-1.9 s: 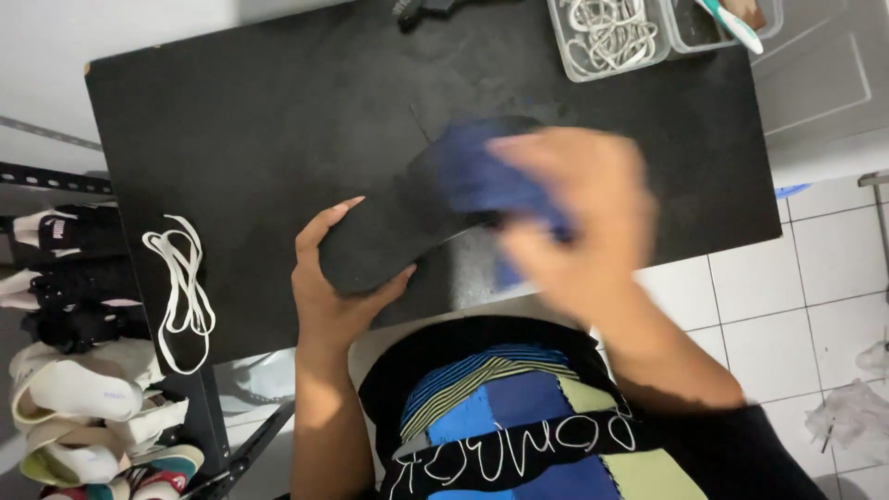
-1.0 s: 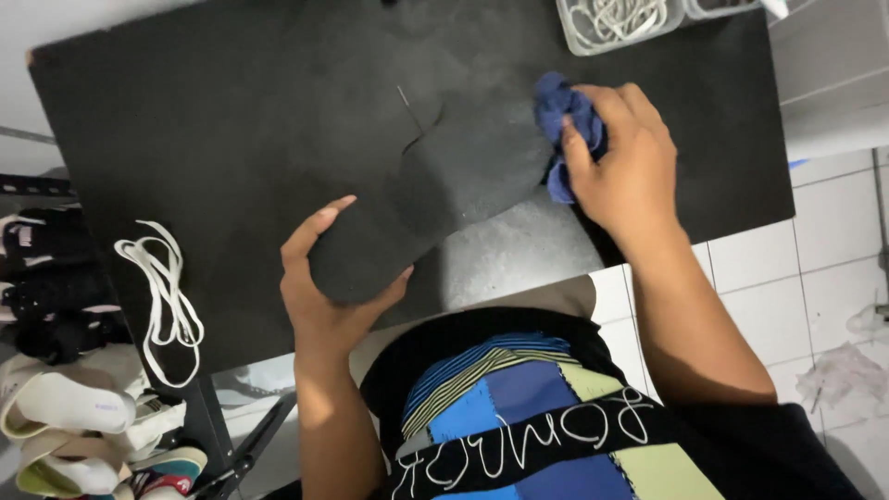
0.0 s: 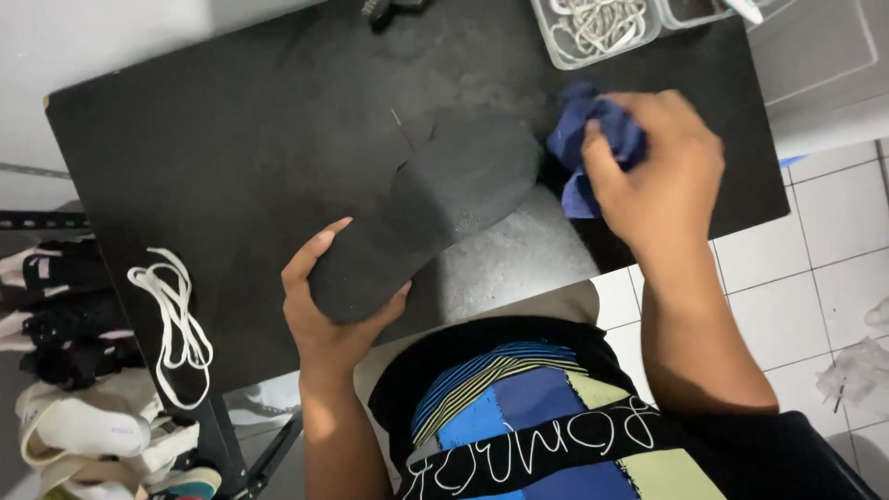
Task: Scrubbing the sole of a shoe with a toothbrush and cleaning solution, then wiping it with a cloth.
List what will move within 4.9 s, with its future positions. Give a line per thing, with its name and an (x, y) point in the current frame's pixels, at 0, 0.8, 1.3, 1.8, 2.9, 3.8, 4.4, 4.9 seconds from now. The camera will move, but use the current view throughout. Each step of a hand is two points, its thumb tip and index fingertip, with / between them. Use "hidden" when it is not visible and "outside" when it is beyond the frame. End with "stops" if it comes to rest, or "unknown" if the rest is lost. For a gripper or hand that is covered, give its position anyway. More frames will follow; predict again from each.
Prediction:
black-soled shoe: (421, 208) (423, 206) (417, 207) (422, 211) (401, 231) (424, 220) stops
blue cloth: (589, 139) (585, 149) (435, 321) (566, 146) (462, 204) (693, 135) stops
white and green toothbrush: (743, 8) (743, 8) (743, 8) (743, 8) (743, 8) outside (727, 22) (725, 25)
right hand: (590, 128)/(596, 103) (590, 147)/(577, 109) (430, 324)/(409, 286) (572, 143)/(567, 101) (461, 193)/(448, 154) (690, 22)/outside (743, 43)/(749, 19) (757, 59)/(762, 36)

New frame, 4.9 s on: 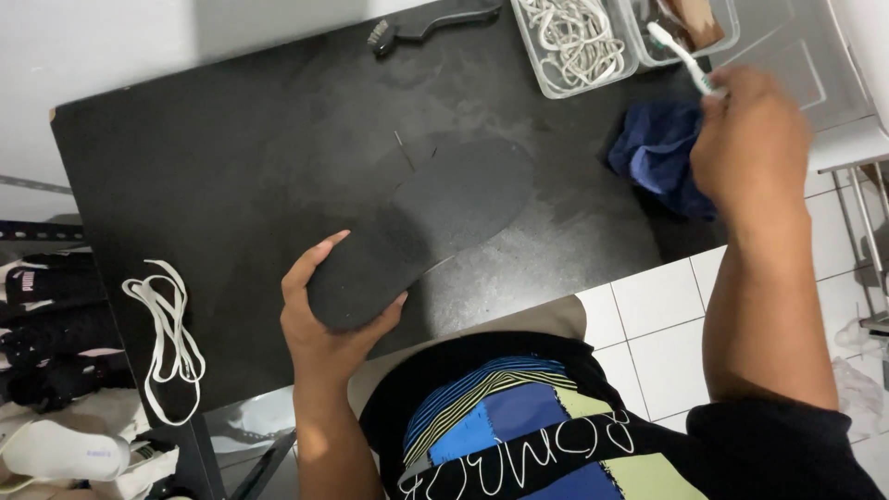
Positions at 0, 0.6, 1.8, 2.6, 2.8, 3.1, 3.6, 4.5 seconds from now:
white and green toothbrush: (690, 64) (723, 59) (598, 76) (526, 152) (489, 180) (497, 161) (473, 185) (500, 156)
left hand: (403, 299)/(325, 247) (403, 299)/(325, 246) (401, 299)/(325, 248) (410, 294)/(330, 247) (418, 290)/(335, 253) stops
right hand: (721, 95)/(723, 76) (739, 93)/(737, 81) (633, 103)/(620, 99) (574, 184)/(561, 173) (532, 217)/(510, 195) (526, 207)/(509, 197) (513, 228)/(500, 227) (509, 204)/(494, 198)

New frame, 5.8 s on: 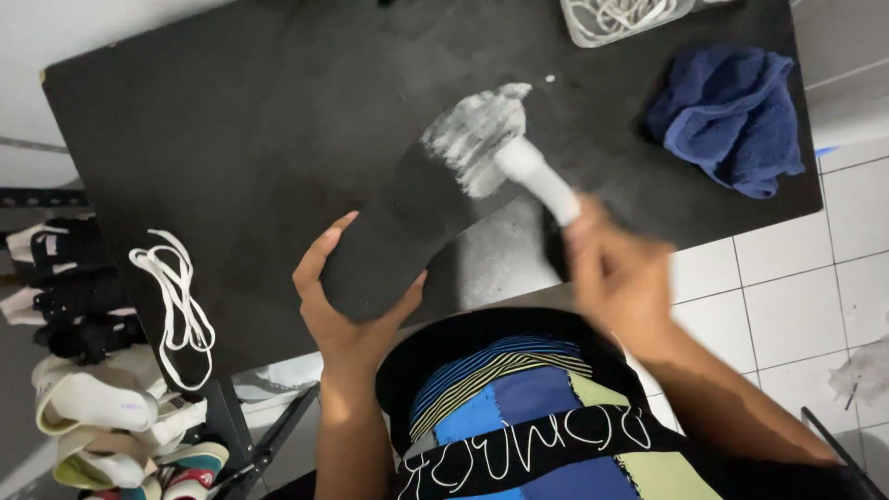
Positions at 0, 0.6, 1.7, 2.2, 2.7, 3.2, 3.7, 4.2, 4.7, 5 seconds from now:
white and green toothbrush: (546, 185) (572, 169) (561, 195) (553, 201) (570, 170) (589, 159) (533, 202) (512, 193) (485, 162) (465, 170)
left hand: (425, 266)/(331, 226) (424, 266)/(328, 224) (418, 261)/(323, 221) (420, 260)/(325, 222) (419, 262)/(324, 222) (418, 261)/(323, 222) (415, 258)/(317, 214) (419, 264)/(323, 220) stops
right hand: (568, 242)/(554, 242) (589, 215)/(575, 206) (602, 229)/(587, 215) (576, 246)/(563, 232) (591, 224)/(579, 240) (600, 194)/(589, 179) (569, 244)/(555, 221) (556, 216)/(551, 244) (518, 195)/(525, 191) (501, 201)/(510, 199)

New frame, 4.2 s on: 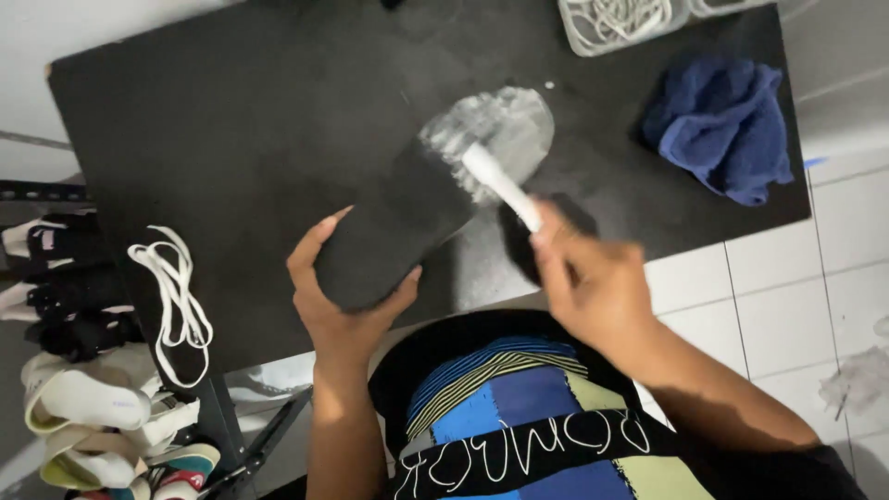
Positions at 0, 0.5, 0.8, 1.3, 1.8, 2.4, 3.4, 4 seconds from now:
white and green toothbrush: (510, 193) (484, 163) (464, 170) (496, 195) (532, 119) (577, 173) (519, 224) (546, 209)
right hand: (553, 216)/(548, 244) (516, 195)/(522, 191) (499, 200)/(508, 199) (535, 217)/(539, 221) (558, 168)/(547, 151) (591, 230)/(579, 209) (555, 264)/(539, 234) (587, 240)/(579, 217)

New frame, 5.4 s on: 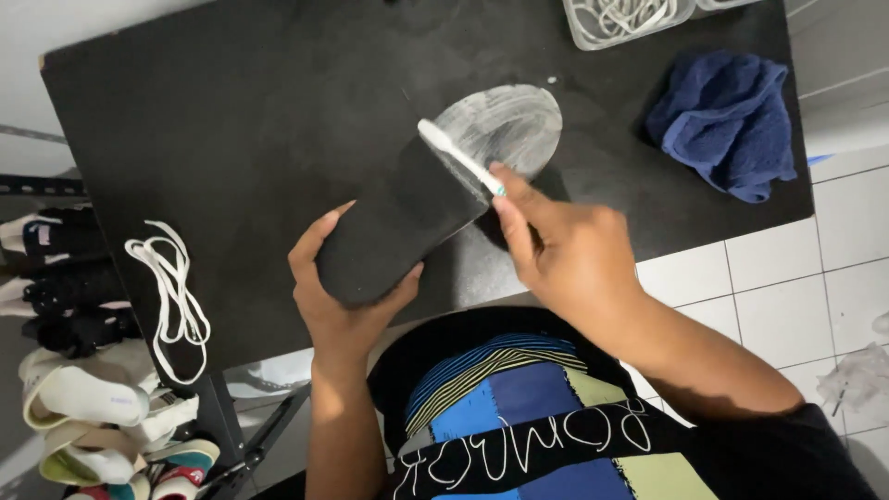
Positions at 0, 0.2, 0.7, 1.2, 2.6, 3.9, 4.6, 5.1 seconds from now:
black-soled shoe: (435, 192) (435, 194) (432, 193) (434, 194) (433, 201) (432, 201) (445, 209) (446, 208)
white and green toothbrush: (468, 162) (533, 114) (511, 161) (564, 168) outside (734, 8) stops
black scrub brush: hidden hidden hidden hidden outside outside (506, 176) (505, 161)
left hand: (421, 260)/(327, 213) (423, 262)/(326, 215) (420, 260)/(326, 214) (421, 258)/(329, 214) (420, 274)/(332, 220) (420, 276)/(336, 224) (424, 272)/(356, 240) (422, 275)/(357, 244)
right hand: (515, 195)/(516, 181) (556, 160)/(549, 150) (541, 208)/(535, 181) (577, 224)/(567, 196) (760, 12)/outside outside (542, 202)/(533, 192) (537, 182)/(565, 227)

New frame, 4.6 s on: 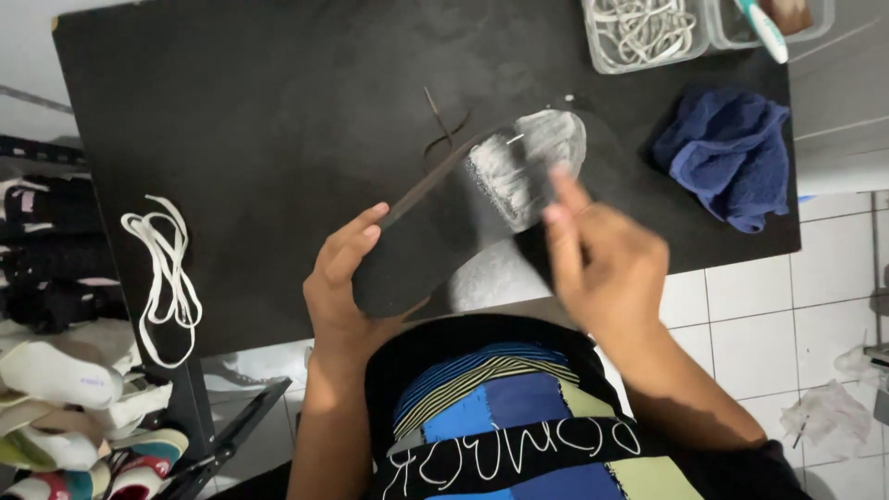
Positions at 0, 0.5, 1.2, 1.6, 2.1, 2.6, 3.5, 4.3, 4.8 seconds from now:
black scrub brush: (539, 178) (545, 162) (586, 153) (618, 141) (559, 193) (532, 189) (552, 179) (601, 177) (587, 196)
right hand: (557, 211)/(548, 200) (557, 190)/(577, 237) (586, 192)/(584, 167) (618, 176)/(610, 159) (570, 222)/(580, 264) (542, 226)/(536, 186) (558, 221)/(575, 254) (608, 216)/(613, 189) (604, 237)/(597, 219)

